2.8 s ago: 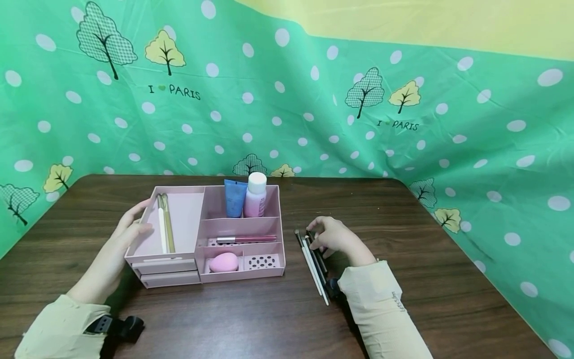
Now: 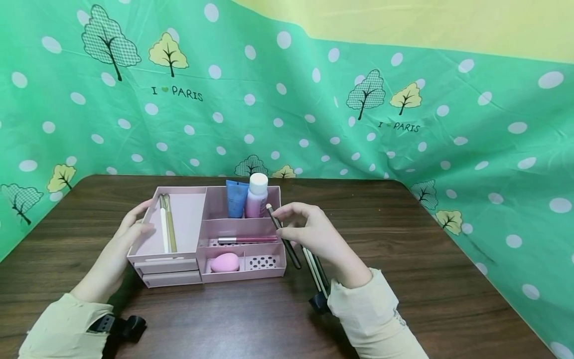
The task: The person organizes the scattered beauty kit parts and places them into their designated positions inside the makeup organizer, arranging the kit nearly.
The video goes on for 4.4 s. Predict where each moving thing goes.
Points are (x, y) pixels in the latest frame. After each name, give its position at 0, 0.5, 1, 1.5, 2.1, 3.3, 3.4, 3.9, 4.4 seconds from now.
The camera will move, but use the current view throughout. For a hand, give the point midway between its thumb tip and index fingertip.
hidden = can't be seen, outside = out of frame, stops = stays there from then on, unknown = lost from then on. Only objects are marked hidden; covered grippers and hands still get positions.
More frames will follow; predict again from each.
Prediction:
black makeup brush: (284, 236) (258, 237) (227, 223) (208, 213) (184, 217) (185, 225) stops
right hand: (284, 226) (256, 226) (225, 211) (205, 200) (183, 206) (190, 210) (193, 211) (214, 217) (248, 221)

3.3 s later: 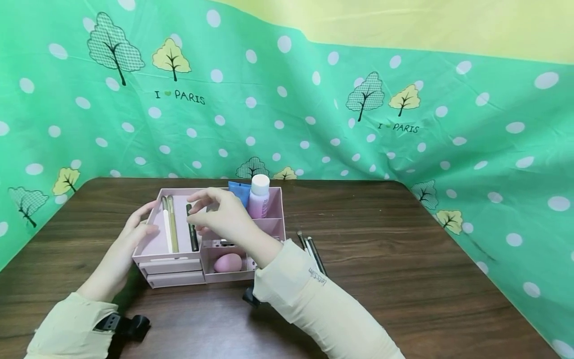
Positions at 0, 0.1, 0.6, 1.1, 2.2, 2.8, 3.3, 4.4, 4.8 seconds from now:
right hand: (194, 211) (197, 211) (217, 217) (250, 220) (279, 223) (285, 221) (284, 227) (269, 237) (266, 240)

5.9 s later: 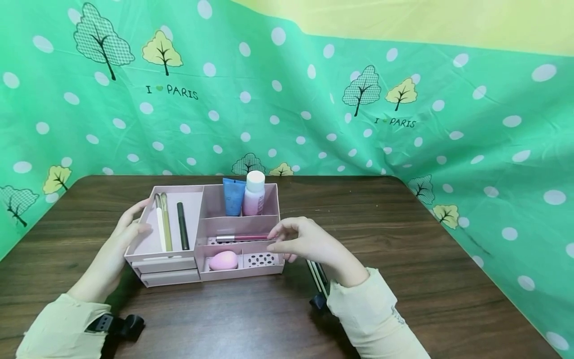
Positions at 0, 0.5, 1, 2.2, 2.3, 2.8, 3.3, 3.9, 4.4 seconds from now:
black makeup brush: (321, 274) (321, 274) (321, 274) (315, 258) (314, 258) (316, 256) (314, 246) (303, 242) (306, 230)
thin cream makeup brush: (312, 272) (312, 272) (312, 272) (297, 269) stops
white and silver makeup brush: (317, 275) (317, 275) (317, 275) (314, 264) stops
right hand: (277, 247) (304, 238) (321, 243) (318, 255) (318, 254) (319, 251) (318, 242) (306, 238) (310, 224)

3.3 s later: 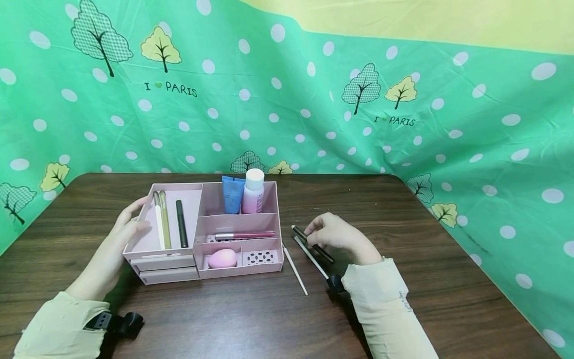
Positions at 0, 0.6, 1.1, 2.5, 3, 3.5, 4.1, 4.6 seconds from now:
black makeup brush: (313, 244) (302, 240) (304, 228) (265, 221) (229, 208) (197, 202) (181, 209) (175, 208)
right hand: (317, 240) (305, 236) (309, 222) (269, 219) (230, 205) (195, 197) (178, 202) (176, 201)

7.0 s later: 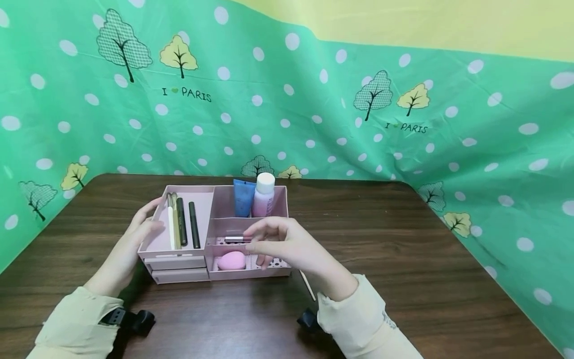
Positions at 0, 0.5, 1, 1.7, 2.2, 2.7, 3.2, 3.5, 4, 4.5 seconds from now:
right hand: (254, 244) (274, 240) (281, 237) (274, 250) (274, 242) (288, 227) (295, 223) stops

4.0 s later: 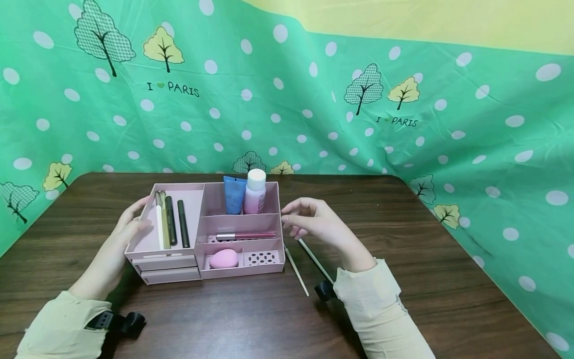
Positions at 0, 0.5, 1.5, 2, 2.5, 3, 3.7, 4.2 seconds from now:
right hand: (292, 217) (290, 219) (283, 225) (282, 226) (281, 227) (279, 229) (288, 221) (294, 221)

